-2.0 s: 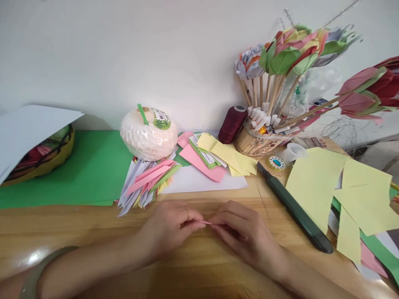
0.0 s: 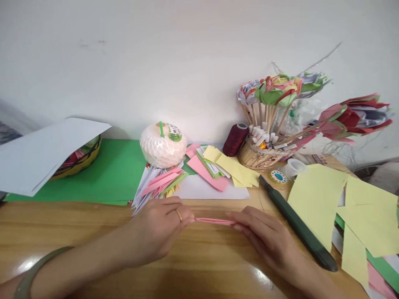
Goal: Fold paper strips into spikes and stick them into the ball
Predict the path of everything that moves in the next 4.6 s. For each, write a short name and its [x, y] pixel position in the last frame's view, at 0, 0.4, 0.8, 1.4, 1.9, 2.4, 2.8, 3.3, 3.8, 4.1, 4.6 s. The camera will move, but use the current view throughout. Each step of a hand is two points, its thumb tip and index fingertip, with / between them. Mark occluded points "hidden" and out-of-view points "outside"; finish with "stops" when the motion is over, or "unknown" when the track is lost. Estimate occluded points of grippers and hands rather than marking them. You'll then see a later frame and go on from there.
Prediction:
folded pink paper strip: [213, 221] [163, 186] [149, 167] [149, 171] stops
pink paper piece: [206, 173] [206, 173] [206, 173] [208, 174] [209, 232] [207, 234] [204, 231] [202, 228] [204, 227] [204, 225] [198, 232]
left hand: [188, 215]/[190, 229] [136, 192]/[137, 206] [129, 174]/[128, 175] [180, 208]/[192, 209] [199, 236]/[202, 235] [193, 239]/[198, 242] [183, 228]/[184, 233] [183, 227]/[180, 235] [194, 228]/[194, 235] [200, 233]/[202, 235] [182, 245]/[194, 237]
right hand: [240, 225]/[226, 218] [246, 213]/[234, 209] [241, 217]/[229, 216] [231, 190]/[222, 192] [231, 244]/[222, 242] [230, 240]/[232, 253] [223, 230]/[229, 242] [223, 224]/[229, 239] [225, 224]/[229, 236] [222, 246]/[211, 232] outside/[201, 238]

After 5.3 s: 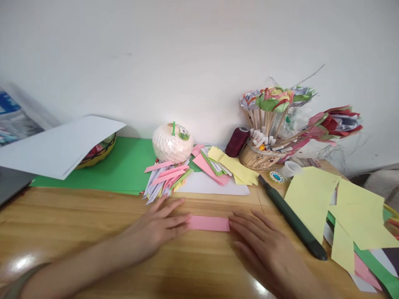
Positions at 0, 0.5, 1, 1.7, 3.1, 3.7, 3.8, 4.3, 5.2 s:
pink paper piece: [208, 223] [219, 229] [217, 226] [218, 212] [218, 210] [214, 216] [212, 218] [224, 242] [222, 239]
left hand: [172, 226]/[191, 226] [207, 232]/[210, 228] [213, 216]/[214, 223] [204, 235]/[204, 235] [203, 243]/[204, 241] [201, 229]/[201, 226] [201, 226]/[202, 222] [206, 228]/[212, 223] [203, 221]/[215, 215]
right hand: [236, 242]/[225, 222] [227, 234]/[223, 239] [241, 247]/[220, 237] [220, 229]/[219, 234] [217, 221]/[217, 230] [226, 235]/[211, 232] [219, 244]/[205, 239] [223, 211]/[221, 210] [224, 218]/[214, 215]

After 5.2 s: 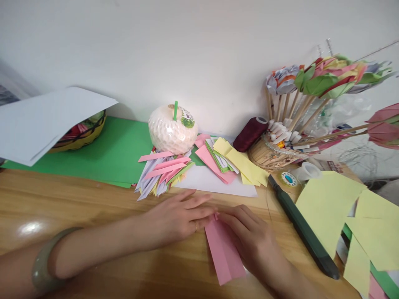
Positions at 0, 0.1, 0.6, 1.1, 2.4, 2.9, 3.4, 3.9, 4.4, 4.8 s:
pink paper piece: [223, 248] [223, 248] [224, 249] [223, 248] [221, 247] [220, 217] [220, 215] [220, 213] [226, 220] [221, 241]
left hand: [202, 225]/[216, 218] [202, 225]/[216, 218] [203, 224]/[215, 219] [200, 224]/[214, 220] [197, 217]/[213, 219] [209, 239]/[207, 241] [206, 247]/[207, 248] [207, 244]/[214, 240] [206, 238]/[212, 233] [207, 234]/[210, 231]
right hand: [227, 224]/[216, 218] [228, 225]/[215, 218] [226, 226]/[215, 222] [235, 222]/[222, 214] [240, 263]/[236, 274] [227, 237]/[222, 243] [223, 230]/[225, 241] [225, 230]/[224, 239] [236, 249]/[221, 247] [225, 237]/[216, 234]

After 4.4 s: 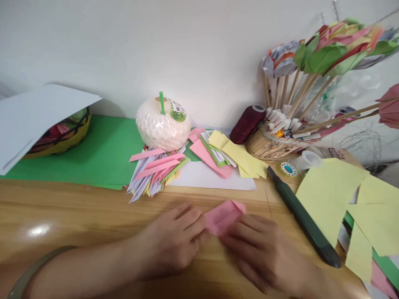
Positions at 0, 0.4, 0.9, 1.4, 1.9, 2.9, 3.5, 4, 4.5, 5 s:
pink paper piece: [224, 217] [220, 239] [222, 241] [220, 245] [219, 245] [212, 217] [211, 217] [211, 214] [211, 213] [212, 210]
left hand: [204, 236]/[210, 231] [204, 233]/[209, 228] [204, 226]/[214, 218] [200, 226]/[213, 217] [201, 229]/[215, 220] [192, 222]/[195, 216] [194, 229]/[194, 227] [194, 213]/[194, 220] [200, 214]/[197, 222] [197, 211]/[197, 221]
right hand: [236, 247]/[219, 245] [223, 235]/[214, 232] [225, 211]/[223, 214] [227, 226]/[217, 220] [228, 232]/[217, 228] [244, 223]/[234, 224] [232, 231]/[225, 229] [227, 233]/[225, 232] [229, 222]/[227, 229] [228, 218]/[225, 221]

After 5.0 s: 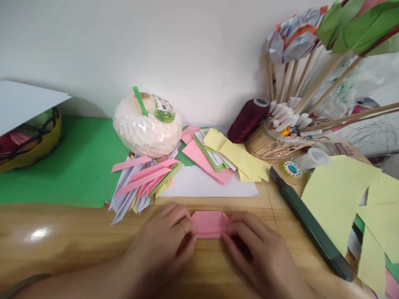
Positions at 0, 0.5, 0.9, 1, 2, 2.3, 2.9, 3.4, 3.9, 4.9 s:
pink paper piece: [209, 224] [210, 222] [210, 222] [210, 222] [209, 220] [209, 222] [209, 224] [205, 247] [213, 228] [212, 225]
left hand: [192, 228]/[193, 239] [193, 223]/[193, 236] [193, 223]/[194, 232] [193, 222]/[194, 230] [200, 224]/[189, 231] [196, 232]/[200, 228] [181, 235]/[188, 234] [199, 235]/[204, 225] [199, 233]/[196, 232] [201, 232]/[201, 238]
right hand: [228, 233]/[224, 236] [231, 224]/[227, 232] [230, 223]/[228, 234] [230, 223]/[228, 233] [239, 247]/[217, 233] [241, 251]/[220, 237] [252, 253]/[228, 247] [233, 254]/[212, 243] [233, 236]/[224, 224] [233, 229]/[227, 234]

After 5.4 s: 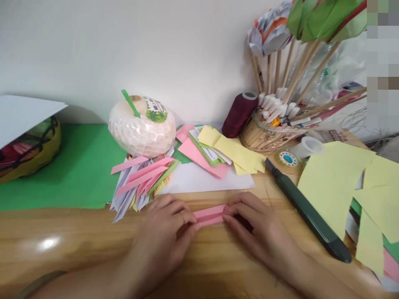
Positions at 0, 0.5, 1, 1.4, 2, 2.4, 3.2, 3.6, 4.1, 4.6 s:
pink paper piece: [209, 216] [209, 215] [209, 216] [214, 216] [208, 217] [206, 214] [215, 221] [206, 230] [208, 231] [210, 226]
left hand: [198, 218]/[197, 227] [194, 216]/[193, 225] [188, 214]/[197, 214] [203, 227]/[215, 218] [201, 221]/[201, 225] [191, 210]/[192, 216] [200, 218]/[199, 222] [209, 226]/[207, 233] [204, 228]/[203, 243] [194, 220]/[200, 235]
right hand: [229, 213]/[224, 220] [228, 211]/[227, 221] [229, 211]/[228, 218] [232, 221]/[217, 212] [226, 224]/[218, 220] [221, 207]/[220, 213] [219, 221]/[216, 224] [218, 233]/[207, 235] [223, 235]/[210, 240] [226, 226]/[226, 244]

